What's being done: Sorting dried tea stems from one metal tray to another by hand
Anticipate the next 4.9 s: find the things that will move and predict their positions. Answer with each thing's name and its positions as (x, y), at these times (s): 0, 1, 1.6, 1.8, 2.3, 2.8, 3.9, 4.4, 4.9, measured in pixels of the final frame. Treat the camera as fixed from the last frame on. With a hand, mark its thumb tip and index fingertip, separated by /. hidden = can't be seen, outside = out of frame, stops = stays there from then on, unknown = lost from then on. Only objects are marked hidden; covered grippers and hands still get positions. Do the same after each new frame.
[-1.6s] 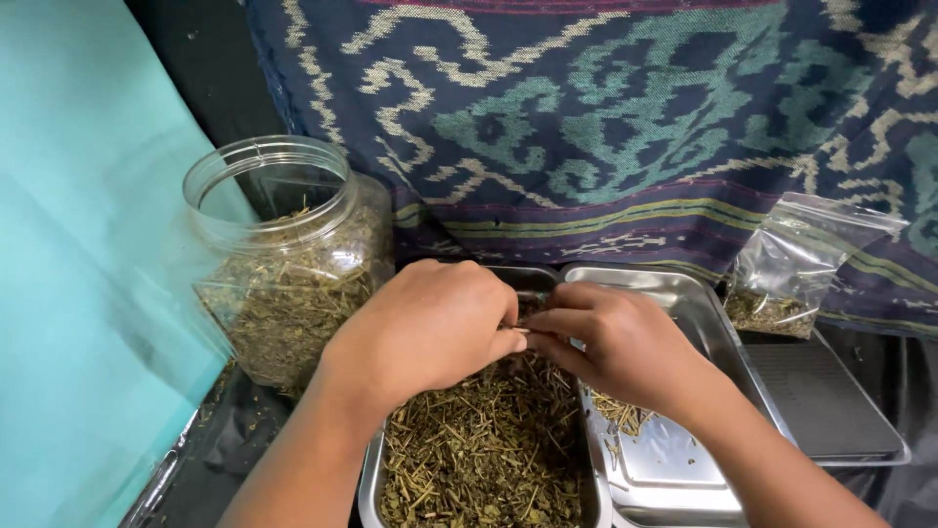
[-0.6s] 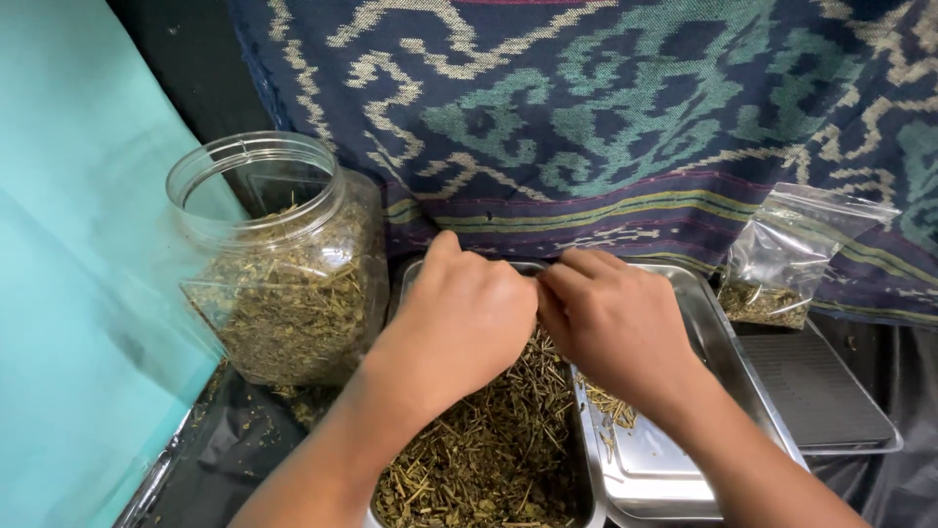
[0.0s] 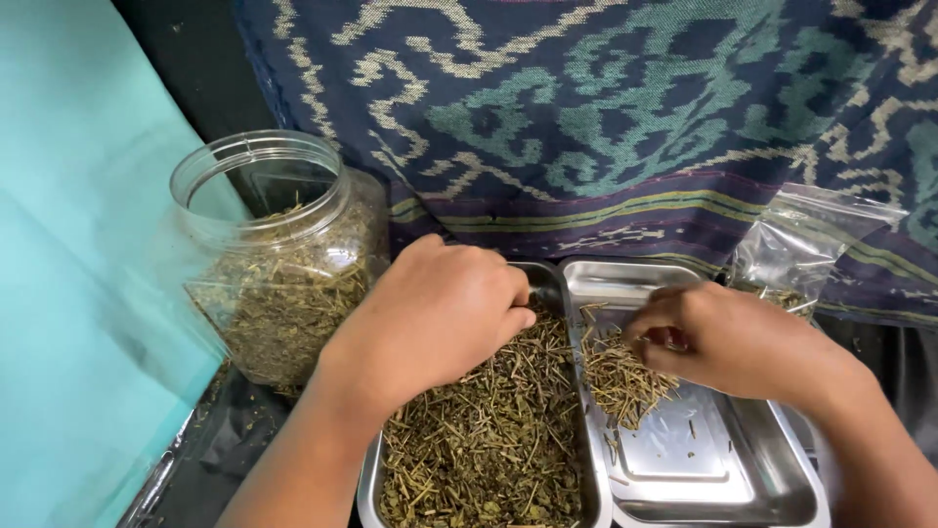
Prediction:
dried tea stem: hidden (532, 310) (556, 302) (560, 298) (545, 269) (543, 255) (581, 308) hidden hidden
left hand: (531, 317)/(502, 328) (517, 317)/(501, 322) (559, 312)/(537, 280) (560, 315)/(519, 316) (521, 279)/(506, 308) (521, 256)/(514, 291) (583, 319)/(554, 323) (559, 295)/(540, 282) (554, 290)/(526, 279)
right hand: (651, 349)/(636, 361) (547, 325)/(549, 315) (559, 313)/(557, 308) (571, 303)/(566, 290) (559, 282)/(563, 275) (556, 250)/(569, 259) (594, 313)/(590, 307) (585, 341)/(575, 318) (535, 321)/(537, 303)

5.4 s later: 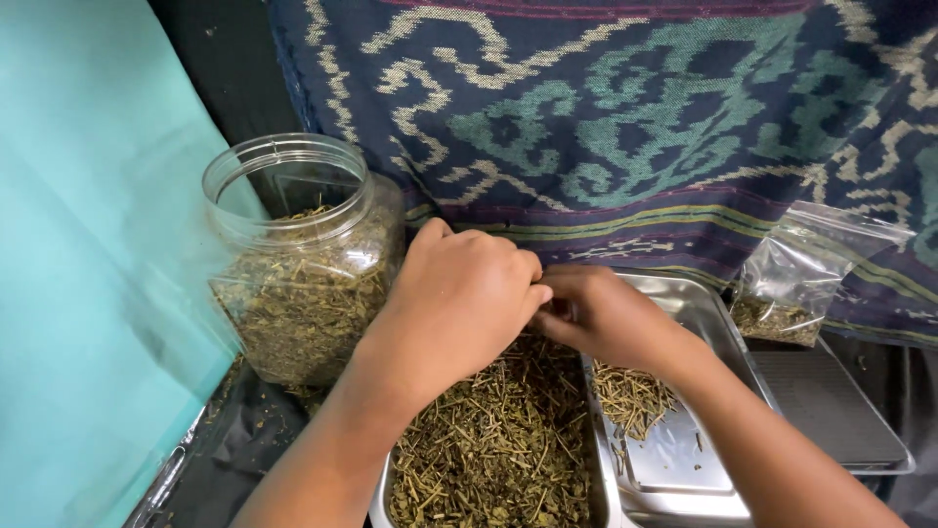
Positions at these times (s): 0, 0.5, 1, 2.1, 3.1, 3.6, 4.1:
dried tea stem: hidden (566, 282) (676, 420) (629, 390) (630, 370) (630, 359) hidden
left hand: (543, 286)/(510, 305) (533, 286)/(527, 313) (662, 425)/(661, 444) (614, 388)/(580, 410) (630, 390)/(578, 409) (626, 366)/(591, 377) (593, 336)/(555, 342)
right hand: (540, 318)/(529, 318) (577, 290)/(594, 296) (694, 415)/(687, 427) (637, 394)/(662, 393) (658, 331)/(685, 342) (647, 368)/(635, 356) (553, 379)/(565, 369)

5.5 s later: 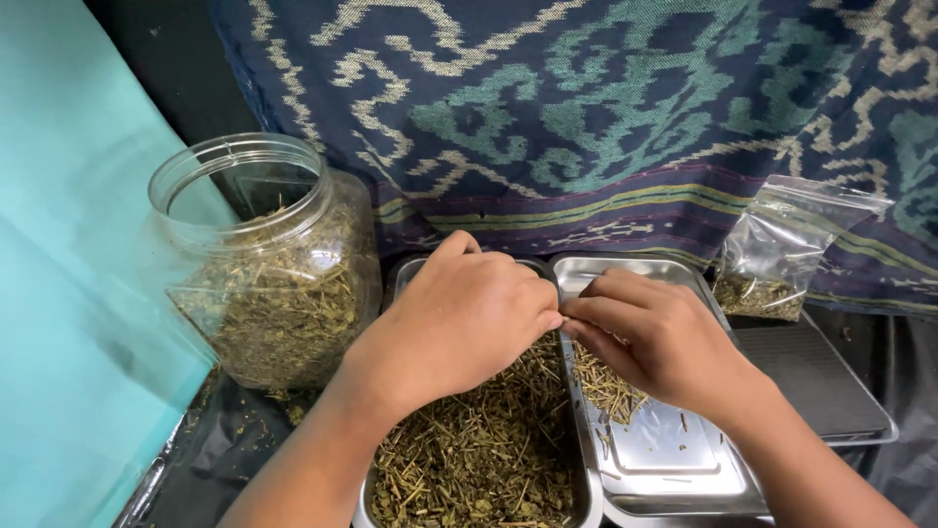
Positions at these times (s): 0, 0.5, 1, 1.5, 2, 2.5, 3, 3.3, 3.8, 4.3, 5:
dried tea stem: (563, 317) (548, 291) (582, 319) (613, 316) hidden hidden hidden hidden hidden hidden hidden
dried tea stem: hidden hidden hidden hidden hidden hidden hidden hidden hidden (509, 298) (523, 267)
left hand: (560, 318)/(524, 334) (513, 286)/(518, 307) (583, 320)/(543, 336) (583, 337)/(544, 353) (605, 354)/(602, 346) (620, 369)/(658, 335) (543, 328)/(567, 277) (534, 319)/(550, 275) (502, 316)/(505, 286) (498, 296)/(463, 323) (489, 275)/(490, 301)
right hand: (570, 328)/(565, 314) (554, 290)/(588, 326) (588, 320)/(627, 362) (632, 337)/(624, 333) (614, 376)/(600, 364) (613, 373)/(612, 383) (613, 360)/(607, 330) (512, 339)/(499, 318) (507, 327)/(499, 323) (518, 310)/(506, 305) (527, 272)/(555, 295)

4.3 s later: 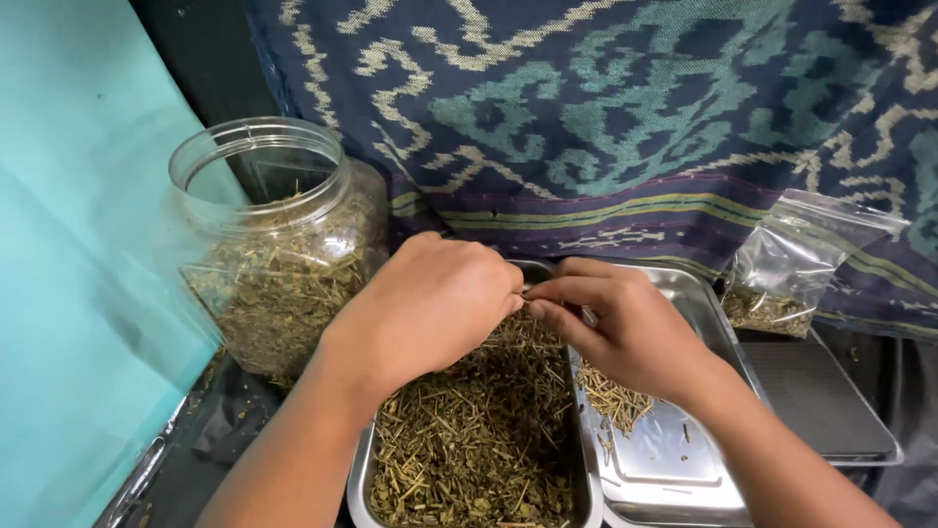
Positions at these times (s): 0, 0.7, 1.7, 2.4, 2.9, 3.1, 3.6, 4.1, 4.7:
dried tea stem: (525, 298) (539, 268) hidden hidden hidden hidden hidden hidden hidden
dried tea stem: hidden hidden hidden hidden (617, 357) (611, 357) (619, 335) (625, 322) hidden
left hand: (513, 296)/(476, 321) (504, 274)/(503, 301) (617, 362)/(591, 346) (525, 359)/(494, 347) (610, 357)/(578, 369) (609, 353)/(569, 360) (617, 340)/(587, 342) (624, 334)/(603, 374) (596, 296)/(544, 352)
right hand: (534, 310)/(521, 305) (543, 273)/(570, 298) (663, 386)/(650, 393) (528, 364)/(531, 351) (617, 366)/(613, 344) (616, 371)/(614, 363) (619, 352)/(631, 348) (640, 325)/(643, 343) (652, 359)/(655, 348)

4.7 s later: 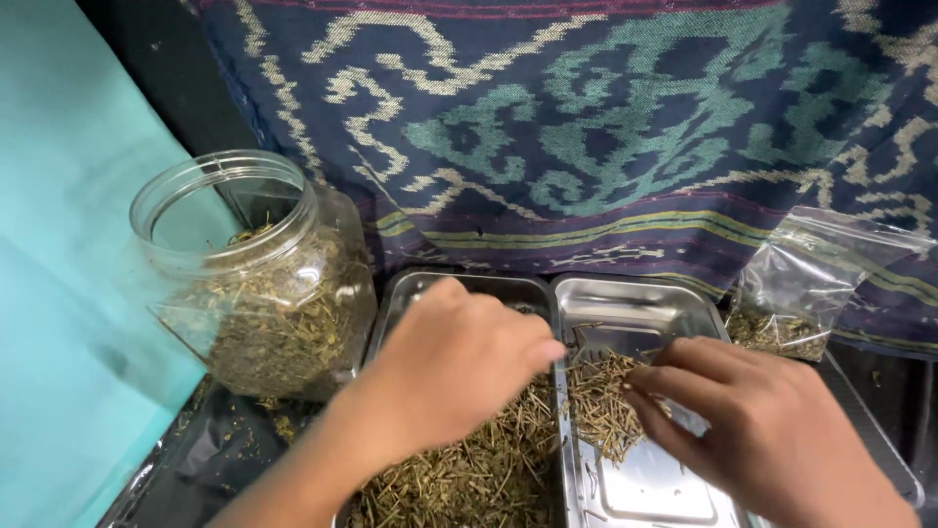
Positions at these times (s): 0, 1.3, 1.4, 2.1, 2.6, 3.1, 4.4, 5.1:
dried tea stem: hidden hidden (563, 400) (592, 416) (589, 397) (592, 404) hidden hidden
left hand: (563, 334)/(512, 390) (549, 398)/(521, 395) (563, 411)/(530, 402) (589, 414)/(569, 411) (595, 403)/(557, 405) (588, 411)/(564, 409) (444, 349)/(454, 372) (576, 402)/(534, 411)
right hand: (626, 400)/(631, 387) (566, 413)/(568, 392) (566, 410)/(577, 396) (596, 429)/(600, 434) (595, 409)/(602, 415) (599, 408)/(622, 423) (600, 436)/(591, 371) (586, 404)/(590, 389)

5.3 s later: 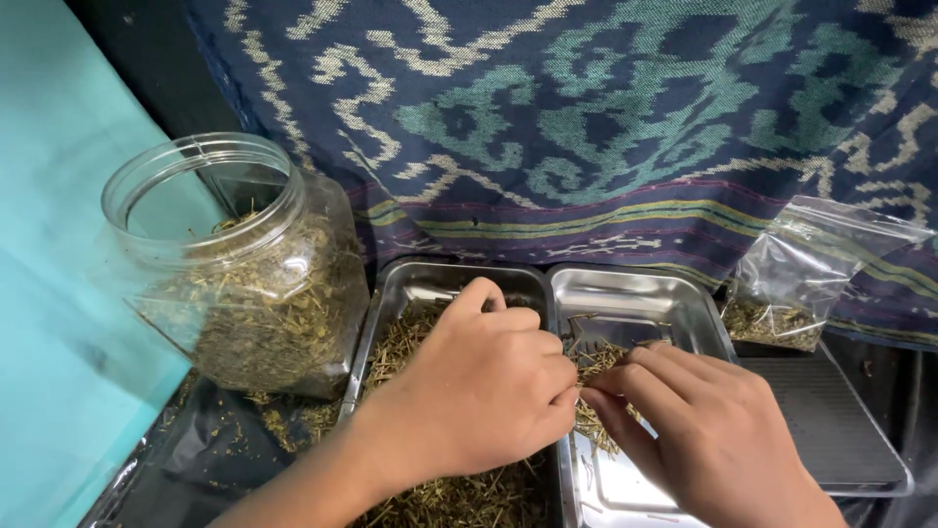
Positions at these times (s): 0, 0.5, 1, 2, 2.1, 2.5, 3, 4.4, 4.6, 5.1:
dried tea stem: hidden hidden hidden hidden hidden (519, 346) (533, 308) hidden hidden hidden
left hand: (576, 382)/(538, 397) (579, 364)/(547, 395) (512, 302)/(482, 296) (417, 313)/(408, 338) (420, 309)/(409, 331) (511, 345)/(474, 363) (526, 311)/(501, 317) (483, 317)/(452, 327) (484, 312)/(449, 324) (454, 326)/(443, 302)
right hand: (583, 394)/(609, 396) (597, 389)/(624, 390) (598, 365)/(590, 348) (431, 378)/(439, 338) (457, 367)/(455, 340) (529, 357)/(523, 338) (539, 311)/(563, 316) (520, 350)/(513, 333) (483, 330)/(486, 312) (477, 340)/(485, 334)

